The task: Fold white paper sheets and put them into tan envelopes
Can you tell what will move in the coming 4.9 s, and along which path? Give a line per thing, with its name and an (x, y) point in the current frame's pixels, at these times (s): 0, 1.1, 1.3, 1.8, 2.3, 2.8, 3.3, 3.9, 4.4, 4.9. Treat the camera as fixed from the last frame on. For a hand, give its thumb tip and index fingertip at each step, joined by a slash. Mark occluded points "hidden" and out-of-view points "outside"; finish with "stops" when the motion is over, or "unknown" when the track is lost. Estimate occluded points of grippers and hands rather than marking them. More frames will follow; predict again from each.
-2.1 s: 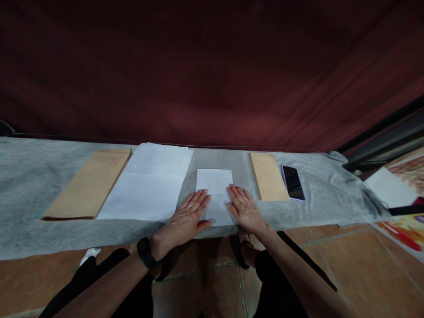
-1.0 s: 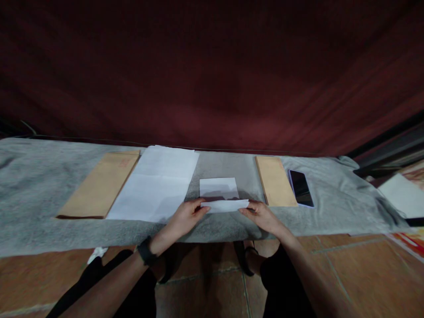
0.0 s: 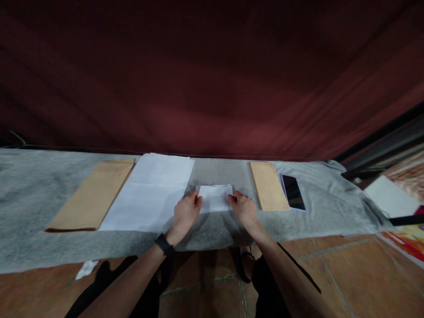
left hand: (199, 198)/(198, 200) (204, 198)/(205, 189) (217, 204)/(213, 189) (209, 204)/(201, 189) (205, 203)/(198, 189) (205, 214)/(210, 202) (205, 198)/(205, 199) (205, 196)/(206, 189) (213, 206)/(219, 192) (215, 210)/(208, 193)
right hand: (230, 197)/(232, 200) (212, 204)/(212, 190) (215, 205)/(212, 190) (226, 200)/(227, 187) (225, 208)/(225, 192) (225, 213)/(218, 201) (230, 197)/(226, 195) (226, 198)/(223, 185) (218, 210)/(213, 197) (223, 207)/(224, 192)

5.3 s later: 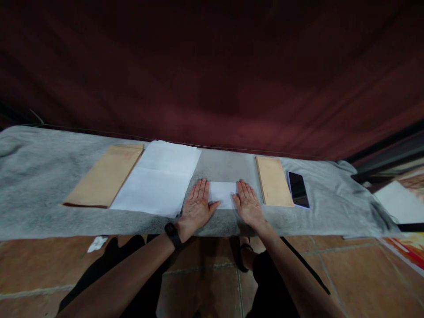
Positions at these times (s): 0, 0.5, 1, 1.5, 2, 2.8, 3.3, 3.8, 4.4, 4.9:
left hand: (218, 202)/(208, 184) (212, 201)/(207, 184) (210, 203)/(206, 186) (214, 218)/(216, 200) (216, 226)/(215, 207) (218, 221)/(215, 199) (211, 202)/(207, 185) (211, 188)/(213, 184) (202, 199)/(213, 200) (217, 201)/(219, 187)
right hand: (235, 197)/(238, 184) (215, 199)/(214, 185) (220, 198)/(220, 184) (222, 197)/(225, 183) (205, 198)/(201, 187) (225, 196)/(227, 182) (232, 199)/(235, 185) (235, 192)/(232, 180) (241, 201)/(233, 202) (220, 197)/(220, 184)

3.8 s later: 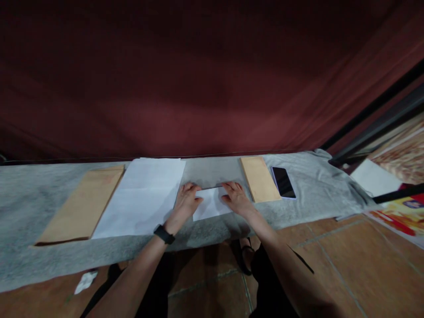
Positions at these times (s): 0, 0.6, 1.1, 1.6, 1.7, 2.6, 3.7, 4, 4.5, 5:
tan envelope: (84, 204) (84, 204) (84, 204) (84, 204) (84, 204) (84, 204) (82, 207) (8, 182) (178, 178) (188, 176)
left hand: (200, 197)/(201, 193) (192, 210)/(203, 208) (207, 209)/(208, 194) (204, 206)/(196, 192) (204, 206)/(195, 192) (198, 213)/(195, 198) (75, 215)/(40, 223) (24, 203)/(9, 207) (183, 191)/(179, 185) (196, 193)/(194, 184)
right hand: (224, 196)/(220, 185) (230, 204)/(222, 207) (210, 205)/(208, 192) (215, 202)/(219, 188) (217, 202)/(220, 188) (205, 210)/(200, 198) (202, 213)/(201, 197) (201, 213)/(201, 197) (203, 197)/(200, 191) (210, 191)/(211, 189)

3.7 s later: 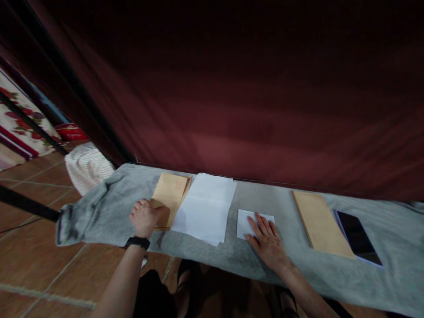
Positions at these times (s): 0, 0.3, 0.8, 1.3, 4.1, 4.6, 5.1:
folded white paper sheet: (256, 226) (255, 226) (261, 233) (261, 233) (261, 233) (261, 233) (256, 229)
tan envelope: (167, 200) (150, 175) (237, 196) (246, 196) (270, 248) (250, 221) (233, 212)
left hand: (164, 205)/(147, 204) (153, 189)/(146, 189) (241, 208)/(236, 202) (253, 213)/(249, 205) (257, 257)/(276, 232) (242, 231)/(253, 205) (227, 223)/(231, 195)
right hand: (249, 237)/(249, 219) (249, 236)/(249, 220) (260, 219)/(254, 213) (265, 216)/(265, 214) unknown

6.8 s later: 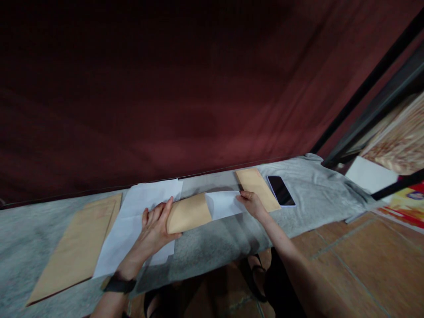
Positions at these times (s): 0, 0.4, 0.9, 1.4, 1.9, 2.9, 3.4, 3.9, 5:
folded white paper sheet: (223, 204) (225, 207) (227, 199) (228, 197) hidden hidden hidden hidden hidden
tan envelope: (182, 216) (195, 216) (201, 214) (203, 215) (204, 216) (209, 194) (206, 203) (208, 210) (209, 210)
left hand: (176, 230)/(171, 199) (191, 230)/(188, 199) (199, 227)/(196, 198) (206, 231)/(205, 200) (206, 232)/(207, 202) (206, 215)/(203, 210) (206, 222)/(203, 213) (200, 227)/(198, 212) (217, 213)/(219, 201)
right hand: (235, 196)/(240, 204) (224, 202)/(223, 209) (228, 202)/(227, 203) (225, 200)/(226, 207) (226, 206)/(225, 210) (228, 206)/(228, 201) (225, 219)/(222, 206) (217, 223)/(213, 208) (225, 211)/(217, 211)

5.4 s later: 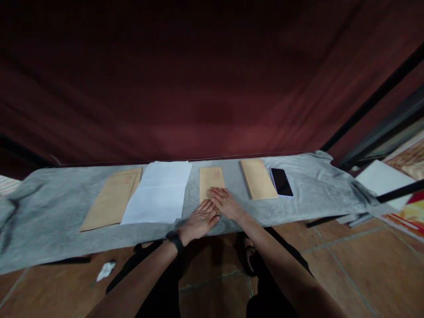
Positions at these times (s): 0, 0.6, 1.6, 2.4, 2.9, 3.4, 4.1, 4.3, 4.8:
left hand: (219, 218)/(222, 207) (217, 220)/(221, 211) (210, 209)/(214, 210) (205, 207)/(208, 206) (207, 215)/(215, 207) (212, 223)/(215, 207) (215, 223)/(216, 207) stops
right hand: (214, 199)/(208, 193) (212, 186)/(212, 177) (224, 204)/(219, 198) (211, 226)/(208, 210) (223, 223)/(219, 207) (216, 227)/(215, 208) (215, 195)/(215, 184) (214, 184)/(217, 175) (207, 189)/(205, 179)

